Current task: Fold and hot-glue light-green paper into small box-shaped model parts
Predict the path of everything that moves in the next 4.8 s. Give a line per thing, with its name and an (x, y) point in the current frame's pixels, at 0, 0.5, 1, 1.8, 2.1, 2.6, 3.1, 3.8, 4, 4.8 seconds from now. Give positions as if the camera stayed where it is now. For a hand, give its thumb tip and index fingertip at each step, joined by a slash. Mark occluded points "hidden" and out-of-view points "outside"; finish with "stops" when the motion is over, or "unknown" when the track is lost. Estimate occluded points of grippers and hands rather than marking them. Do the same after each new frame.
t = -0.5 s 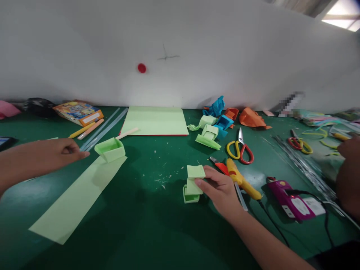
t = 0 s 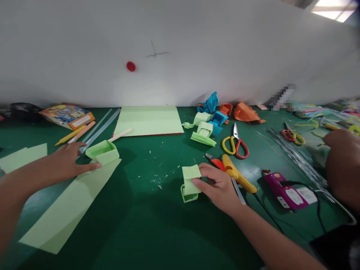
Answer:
folded light-green paper strip with small box end: (191, 182) (182, 203) (183, 209) (177, 187) (174, 190) (174, 188) (175, 187) (175, 179) (175, 180) (173, 187)
open light-green paper box: (102, 153) (107, 150) (132, 157) (162, 188) (163, 189) (167, 190) (167, 190) (165, 190) (164, 190) (165, 195)
left hand: (100, 161)/(86, 144) (110, 159)/(102, 151) (131, 166)/(128, 149) (151, 195)/(162, 170) (151, 195)/(163, 171) (156, 197)/(166, 171) (158, 200)/(167, 167) (161, 201)/(167, 169) (162, 202)/(168, 170) (162, 206)/(171, 193)
right hand: (192, 179)/(192, 185) (183, 205)/(181, 209) (184, 210)/(186, 217) (187, 188)/(182, 191) (182, 188)/(181, 193) (187, 185)/(177, 185) (184, 185)/(175, 185) (172, 192)/(174, 196) (172, 195)/(176, 197) (175, 199)/(168, 199)

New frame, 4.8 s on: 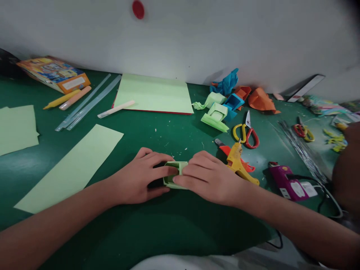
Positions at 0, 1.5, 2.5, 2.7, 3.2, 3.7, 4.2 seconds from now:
folded light-green paper strip with small box end: (182, 168) (183, 173) stops
left hand: (166, 185)/(176, 174) (169, 193)/(173, 182) (167, 185)/(169, 178) (166, 185)/(170, 179) (168, 189)/(170, 177) (172, 193)/(170, 181) (172, 188)/(172, 176)
right hand: (184, 181)/(176, 180) (191, 185)/(179, 179) stops

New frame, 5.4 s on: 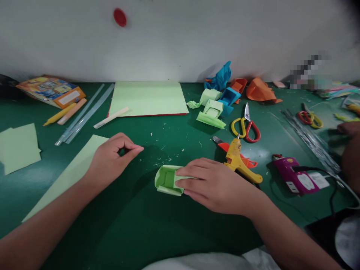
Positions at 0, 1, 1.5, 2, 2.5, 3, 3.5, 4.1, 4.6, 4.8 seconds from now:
folded light-green paper strip with small box end: (181, 179) (181, 178) (181, 178) (180, 178) (177, 177) hidden hidden hidden (186, 181) (189, 184)
left hand: (139, 147)/(135, 152) (137, 147)/(133, 158) (150, 164)/(144, 168) (165, 168)/(175, 160) (162, 181)/(169, 154) (164, 189)/(175, 163) (166, 189)/(173, 165) (166, 189)/(174, 166) (167, 189)/(174, 164) (166, 189)/(174, 163)
right hand: (185, 191)/(177, 187) (185, 191)/(177, 187) (185, 192)/(176, 186) (185, 190)/(177, 186) (185, 191)/(177, 186) (185, 192)/(178, 187) (182, 192)/(178, 187) (184, 193)/(178, 190) (185, 196)/(175, 187) (197, 178)/(205, 183)

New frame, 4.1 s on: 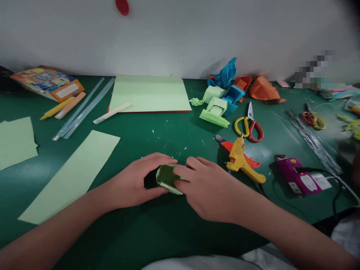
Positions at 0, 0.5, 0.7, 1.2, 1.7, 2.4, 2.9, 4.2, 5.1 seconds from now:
folded light-green paper strip with small box end: hidden (189, 180) (194, 183) (196, 184) (197, 183) (195, 186) (193, 174) (191, 177) (189, 178)
open light-green paper box: (169, 178) (169, 178) (171, 178) (171, 179) (171, 178) (173, 191) (176, 180) (176, 179) (172, 180)
left hand: (168, 187)/(177, 164) (169, 187)/(177, 162) (168, 188)/(177, 161) (166, 185)/(177, 161) (166, 186)/(176, 161) (172, 205)/(185, 176) (172, 203)/(180, 178) (174, 191)/(173, 182) (139, 146)/(135, 149)
right hand: (186, 192)/(181, 189) (189, 195)/(179, 186) (202, 178)/(211, 183) (197, 175)/(205, 178) (201, 168)/(205, 171) (194, 178)/(204, 182) (200, 170)/(203, 176) (192, 186)/(184, 177) (189, 188)/(179, 173)

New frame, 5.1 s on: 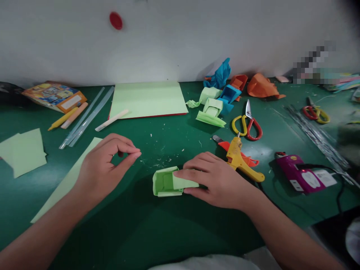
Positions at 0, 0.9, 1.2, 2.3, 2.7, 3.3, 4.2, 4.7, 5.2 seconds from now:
folded light-green paper strip with small box end: (184, 180) (181, 182) (183, 184) (188, 180) (189, 182) (189, 183) (181, 183) (179, 184) (178, 185)
left hand: (136, 151)/(133, 154) (130, 176)/(130, 179) (130, 173)/(126, 181) (126, 174)/(127, 177) (124, 172)/(124, 175) (125, 172)/(125, 174) (119, 166)/(120, 164) (126, 175)/(130, 174) (164, 194)/(170, 189)
right hand: (185, 190)/(175, 175) (181, 193)/(173, 179) (183, 194)/(173, 180) (203, 193)/(180, 160) (201, 198)/(185, 169) (199, 177)/(203, 180) (190, 189)/(198, 190) (196, 190)/(181, 192) (190, 194)/(168, 198)

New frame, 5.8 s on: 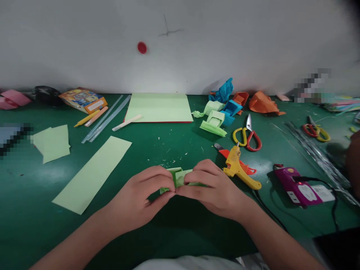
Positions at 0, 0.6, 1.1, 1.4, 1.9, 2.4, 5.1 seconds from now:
folded light-green paper strip with small box end: (183, 178) (184, 178) (183, 177) (183, 177) (185, 179) (185, 178) (205, 184)
open light-green paper box: (172, 181) (172, 182) (171, 180) (172, 181) (172, 182) (172, 182) (182, 184)
left hand: (169, 188)/(174, 193) (160, 177)/(163, 180) (165, 185)/(171, 190) (161, 181)/(163, 186) (162, 176)/(166, 179) (163, 175)/(169, 179) (162, 175)/(165, 167)
right hand: (192, 187)/(176, 193) (193, 184)/(177, 186) (190, 187)/(174, 188) (191, 187)/(176, 185) (196, 183)/(185, 177) (196, 182)/(186, 178) (199, 215)/(193, 189)

